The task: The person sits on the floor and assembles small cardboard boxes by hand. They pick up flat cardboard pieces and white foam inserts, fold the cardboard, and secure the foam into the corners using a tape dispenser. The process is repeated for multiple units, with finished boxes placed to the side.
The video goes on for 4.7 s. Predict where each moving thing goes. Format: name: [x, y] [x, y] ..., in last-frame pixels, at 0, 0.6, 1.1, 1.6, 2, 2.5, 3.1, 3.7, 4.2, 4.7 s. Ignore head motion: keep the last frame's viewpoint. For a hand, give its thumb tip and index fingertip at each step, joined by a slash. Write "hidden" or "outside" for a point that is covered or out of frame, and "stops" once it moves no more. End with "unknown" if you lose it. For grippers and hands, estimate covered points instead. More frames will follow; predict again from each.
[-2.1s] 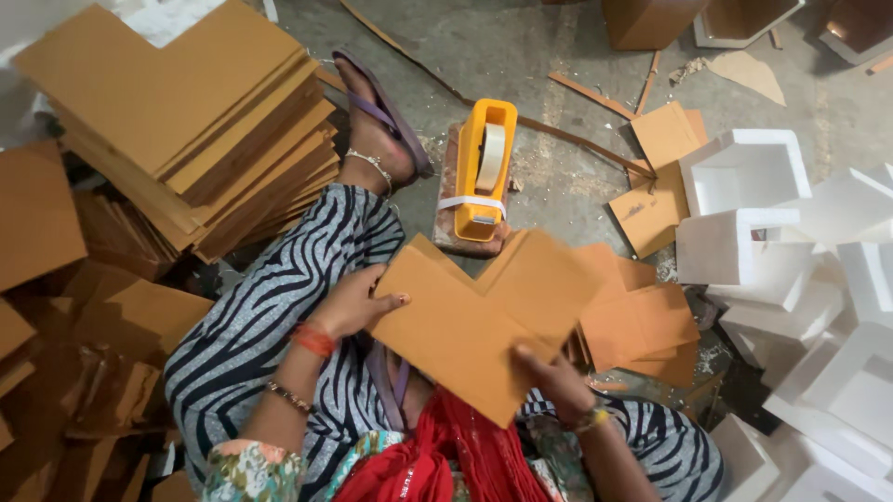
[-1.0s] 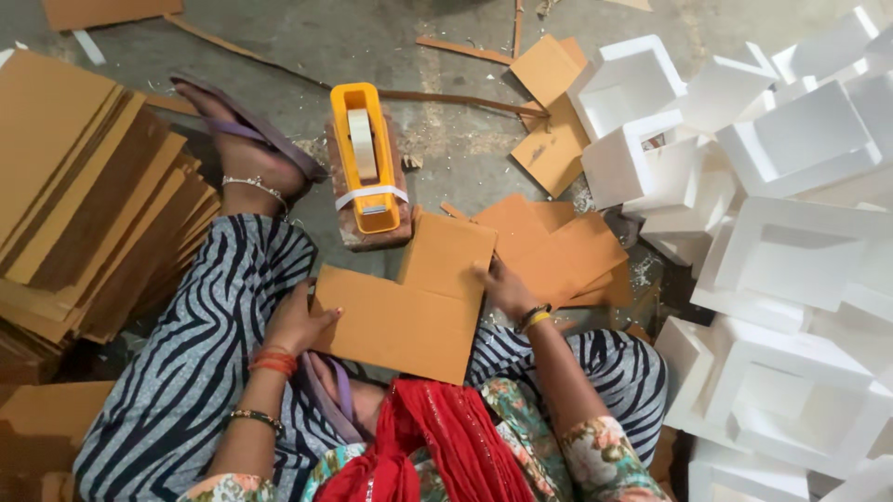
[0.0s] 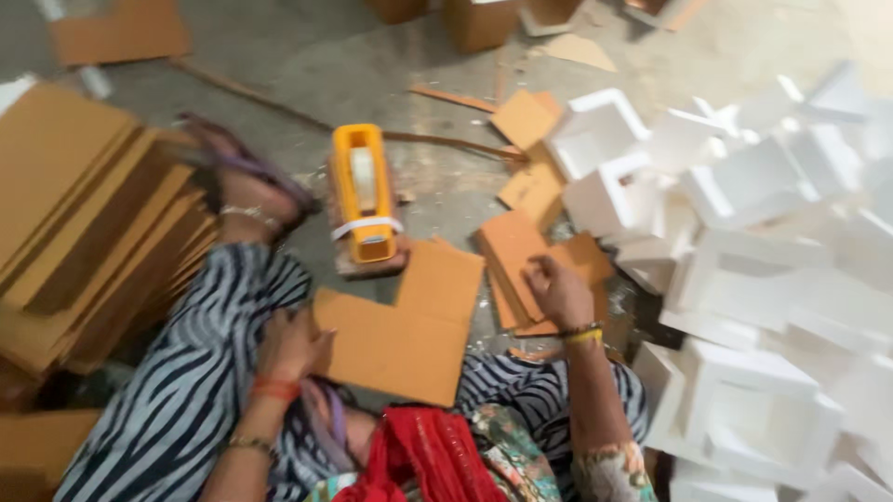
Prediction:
bunch of tan L-shaped cardboard sheets: [407, 332] [394, 348] [342, 368] [248, 304] [249, 309] [277, 370] stops
white foam corner insert: [611, 198] [509, 257] [421, 309] [371, 284] [360, 326] [415, 356] [402, 352] [379, 397] [377, 388] [396, 332]
small orange L-shaped cardboard piece: [527, 265] [527, 265] [527, 265] [527, 265] [527, 265] [527, 265] [521, 277] [375, 328] [361, 319] [381, 380]
left hand: [332, 334]/[310, 308] [339, 329]/[320, 293] [342, 319]/[324, 284] [268, 277]/[255, 249] [266, 291]/[240, 247] [414, 357]/[384, 313] [361, 358]/[356, 298] [363, 358]/[365, 321] [363, 353]/[364, 339] [365, 336]/[365, 299]
right hand: [527, 272]/[533, 263] [435, 248]/[426, 223] [403, 300]/[389, 260] [411, 261]/[406, 230] [407, 307]/[409, 275] [442, 341]/[441, 306] [473, 279]/[484, 246] [370, 380]/[378, 331] [408, 364]/[377, 344] [408, 394]/[380, 362]

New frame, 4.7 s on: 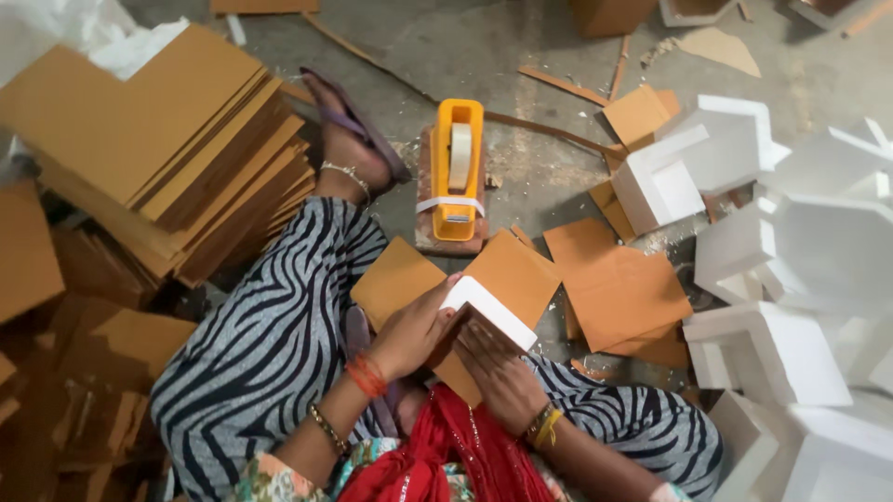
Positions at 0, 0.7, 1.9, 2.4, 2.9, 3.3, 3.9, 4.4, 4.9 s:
white foam corner insert: [483, 312] [479, 325] [440, 262] [439, 258] [445, 263] [444, 273] [455, 335] [419, 283] [450, 270]
small orange L-shaped cardboard piece: [465, 357] [475, 369] [379, 315] [382, 315] [405, 314] [389, 322] [430, 366] [404, 328] [394, 327]
tan L-shaped cardboard sheet: [505, 279] [516, 279] hidden hidden hidden hidden [462, 297] hidden hidden
left hand: [450, 310]/[455, 274] [443, 335]/[453, 281] [439, 265]/[428, 244] [445, 273]/[430, 243] [418, 281]/[436, 252] [419, 288]/[437, 259] [415, 331]/[441, 312] [420, 285]/[406, 249] [450, 279]/[453, 255]
right hand: [479, 374]/[456, 337] [596, 315]/[585, 336] [474, 187]/[476, 200] [472, 278]/[479, 294] [465, 254]/[454, 244] [476, 231]/[474, 233] [496, 281]/[491, 271] [463, 289]/[458, 258] [478, 187]/[485, 196]

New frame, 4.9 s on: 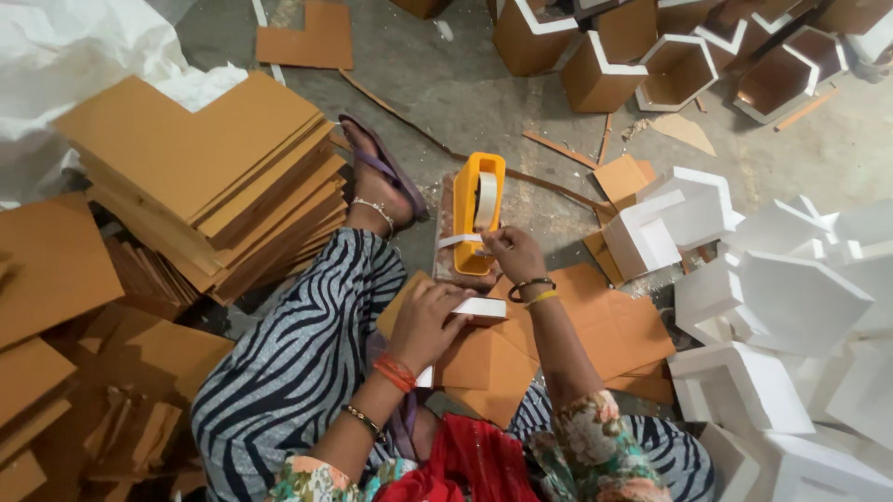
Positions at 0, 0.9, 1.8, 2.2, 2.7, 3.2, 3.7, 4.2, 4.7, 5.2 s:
white foam corner insert: [469, 308] [474, 309] [474, 318] [448, 299] [468, 307] [472, 303] [470, 304] [483, 374] [492, 366] [484, 338]
small orange L-shaped cardboard piece: [467, 354] [465, 357] [463, 366] [454, 341] [457, 356] [461, 357] [460, 355] [470, 401] [476, 390] [455, 357]
tan L-shaped cardboard sheet: hidden hidden hidden hidden hidden hidden hidden [471, 332] [480, 325] [515, 376]
left hand: [468, 317]/[473, 294] [461, 320]/[472, 296] [466, 327]/[474, 300] [426, 303]/[412, 291] [475, 327]/[473, 291] [465, 317]/[470, 291] [460, 321]/[468, 292] [472, 373]/[494, 359] [470, 364]/[498, 352] [453, 324]/[428, 288]
right hand: [488, 234]/[492, 242] [481, 273]/[469, 276] [469, 334]/[476, 313] [483, 320]/[493, 292] [485, 238]/[487, 248] [477, 322]/[484, 336] [475, 273]/[462, 283] [523, 332]/[518, 320] [503, 350]/[507, 323] [540, 344]/[526, 319]

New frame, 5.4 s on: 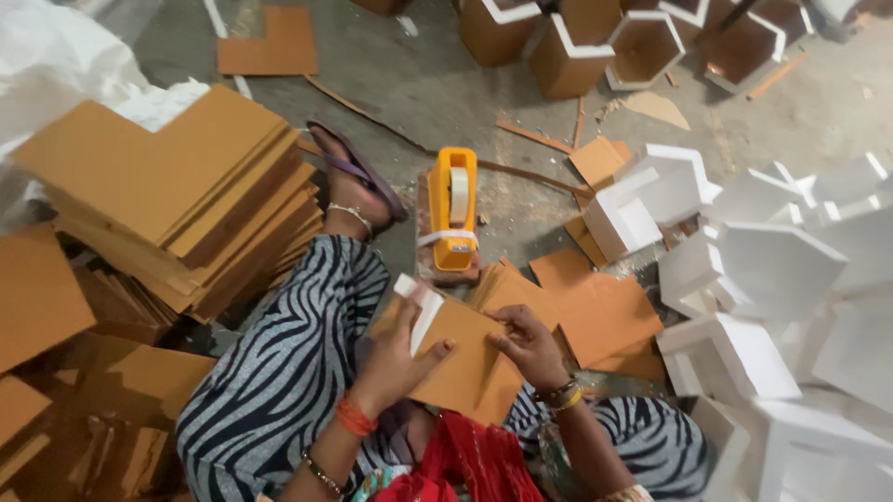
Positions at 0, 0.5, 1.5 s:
tan L-shaped cardboard sheet: [458, 354] [477, 346] [479, 337]
left hand: [446, 337]/[412, 284] [442, 330]/[442, 296] [469, 326]/[443, 292]
right hand: [494, 335]/[492, 317] [460, 233]/[466, 230] [450, 261]/[456, 275]

